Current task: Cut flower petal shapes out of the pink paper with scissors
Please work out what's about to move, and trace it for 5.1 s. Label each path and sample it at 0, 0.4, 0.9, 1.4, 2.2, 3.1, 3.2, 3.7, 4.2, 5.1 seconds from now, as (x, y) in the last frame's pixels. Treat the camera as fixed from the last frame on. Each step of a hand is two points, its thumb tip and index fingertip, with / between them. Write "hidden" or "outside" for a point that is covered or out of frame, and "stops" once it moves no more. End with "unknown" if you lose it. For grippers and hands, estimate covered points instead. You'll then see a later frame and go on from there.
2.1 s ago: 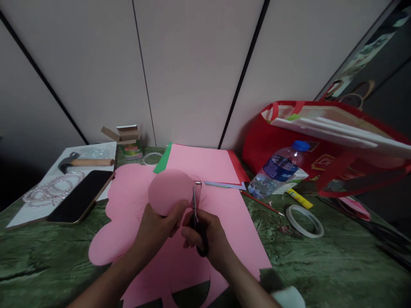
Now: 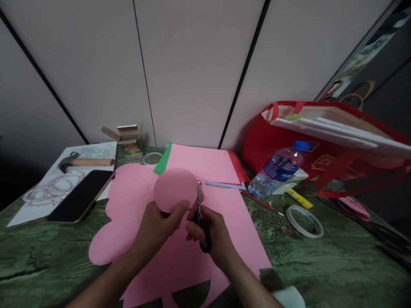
black-handled scissors: (201, 220) (201, 220) (202, 219) (203, 218) (203, 218) (204, 218) (205, 217) (214, 208) (214, 207) (219, 208)
pink paper petal: (176, 189) (176, 188) (179, 191) (180, 190) (180, 188) (181, 183) (182, 183) (161, 174) (151, 186) (139, 191)
left hand: (187, 204)/(176, 227) (186, 203)/(175, 228) (187, 206)/(177, 230) (189, 205)/(177, 230) (188, 204)/(178, 228) (185, 198)/(178, 220) (185, 198)/(177, 220) (168, 186)/(168, 196) (158, 180)/(161, 183) (178, 207)/(165, 214)
right hand: (183, 225)/(190, 223) (184, 225)/(192, 224) (185, 223)/(191, 218) (185, 221)/(191, 217) (188, 221)/(192, 218) (189, 220)/(194, 223) (188, 219)/(193, 222) (202, 203)/(204, 211) (202, 201)/(204, 206) (209, 198)/(213, 203)

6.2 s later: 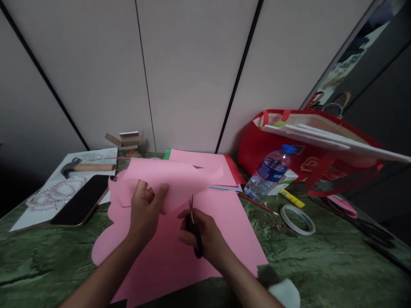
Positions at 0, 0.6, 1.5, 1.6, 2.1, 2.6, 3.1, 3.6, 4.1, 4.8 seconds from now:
black-handled scissors: (193, 224) (198, 219) (198, 218) (199, 217) (199, 218) (197, 217) (195, 219) (198, 221) (199, 221) (199, 215)
pink paper sheet with cut-out holes: (164, 182) (173, 186) (172, 188) (173, 188) (174, 185) (159, 177) (154, 173) (161, 173) (166, 175) (168, 180)
left hand: (166, 184)/(153, 195) (184, 200)/(176, 212) (188, 204)/(178, 224) (188, 203)/(177, 224) (184, 195)/(185, 209) (182, 201)/(175, 224) (174, 194)/(171, 213) (175, 194)/(169, 213) (176, 194)/(172, 207) (184, 200)/(175, 220)
right hand: (176, 234)/(179, 221) (182, 225)/(187, 217) (182, 225)/(190, 217) (182, 223)/(190, 217) (183, 220)/(191, 217) (185, 217)/(200, 214) (186, 225)/(188, 213) (191, 236)/(187, 194) (192, 233)/(186, 196) (193, 219)/(188, 218)

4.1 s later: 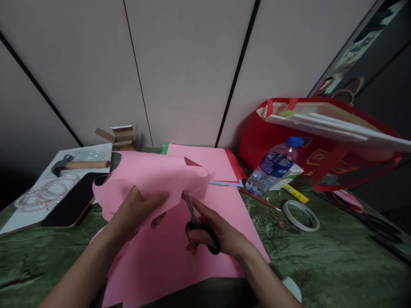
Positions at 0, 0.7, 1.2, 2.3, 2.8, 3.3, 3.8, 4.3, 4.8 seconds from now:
black-handled scissors: (196, 223) (196, 217) (198, 217) (203, 219) stops
pink paper sheet with cut-out holes: (153, 178) (156, 182) (157, 186) (164, 188) (164, 188) (164, 189) (163, 190) (163, 187) (165, 187)
left hand: (171, 194)/(166, 209) (180, 200)/(169, 223) (183, 204)/(180, 219) (189, 207)/(185, 225) (189, 208)/(186, 225) (188, 208)/(187, 225) (188, 208)/(183, 227) (183, 201)/(176, 205) (185, 204)/(174, 206)
right hand: (188, 237)/(182, 195) (189, 223)/(185, 221) (183, 220)/(188, 222) (182, 225)/(190, 214) (182, 226)/(190, 216) (182, 225)/(190, 218) (185, 223)/(192, 220) (184, 224)/(193, 221) (186, 227)/(193, 203)

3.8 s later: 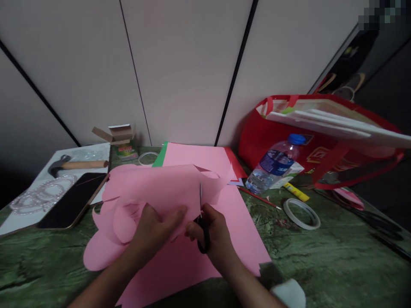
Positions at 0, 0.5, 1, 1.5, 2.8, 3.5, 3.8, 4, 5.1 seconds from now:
left hand: (187, 208)/(181, 227) (182, 201)/(175, 205) (184, 204)/(172, 207) (185, 204)/(175, 205) (182, 204)/(171, 208) (183, 204)/(170, 209) (182, 204)/(173, 209) (180, 204)/(171, 210) (175, 201)/(160, 207)
right hand: (184, 223)/(191, 221) (183, 225)/(192, 222) (185, 228)/(193, 202) (182, 228)/(192, 210) (188, 227)/(196, 229) (189, 226)/(196, 228) (190, 227)/(193, 228) (190, 227)/(191, 223) (188, 228)/(191, 223)

